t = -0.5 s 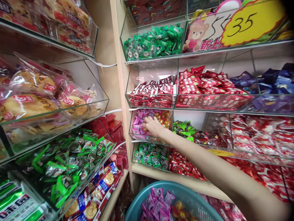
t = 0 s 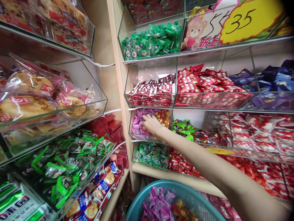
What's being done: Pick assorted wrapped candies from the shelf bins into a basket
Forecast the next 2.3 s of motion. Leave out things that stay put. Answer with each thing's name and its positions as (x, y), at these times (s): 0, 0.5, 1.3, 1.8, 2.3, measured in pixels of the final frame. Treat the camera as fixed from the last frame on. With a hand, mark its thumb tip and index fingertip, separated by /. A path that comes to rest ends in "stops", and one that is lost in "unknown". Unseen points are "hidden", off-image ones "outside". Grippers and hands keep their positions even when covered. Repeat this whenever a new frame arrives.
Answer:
right hand: (145, 125)/(144, 126) (149, 131)/(147, 127) outside (148, 130)/(147, 124) (151, 129)/(150, 120)

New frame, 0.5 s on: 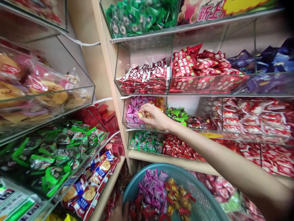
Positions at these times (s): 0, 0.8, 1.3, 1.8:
right hand: (141, 119)/(139, 116) (174, 200)/(174, 203) (142, 119)/(140, 113) (144, 118)/(142, 108)

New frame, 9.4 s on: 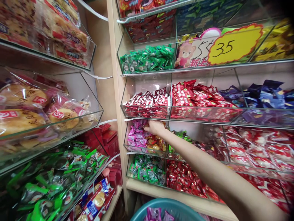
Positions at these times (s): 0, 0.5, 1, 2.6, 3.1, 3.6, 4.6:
gold-wrapped candy: hidden (149, 133) (158, 157) hidden hidden hidden hidden
right hand: (145, 127)/(149, 124) (148, 133)/(151, 131) (161, 163)/(165, 159) outside (150, 138)/(147, 134) (149, 132)/(149, 129) (139, 137)/(135, 136)

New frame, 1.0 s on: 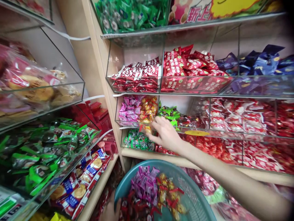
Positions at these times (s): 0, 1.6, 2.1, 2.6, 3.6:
teal plastic basket: hidden (149, 181) (151, 178) (153, 175) (153, 175)
right hand: (148, 133)/(152, 130) (168, 176)/(166, 176) (139, 113)/(136, 109) (139, 108)/(138, 105) (128, 112)/(125, 113)

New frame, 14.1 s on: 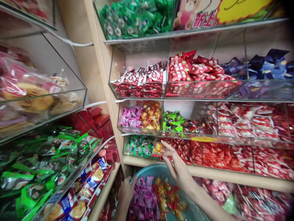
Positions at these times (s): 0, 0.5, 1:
teal plastic basket: (163, 196) (168, 212) (159, 209)
right hand: (166, 158)/(162, 157) (170, 182)/(169, 185) (168, 181)/(167, 183)

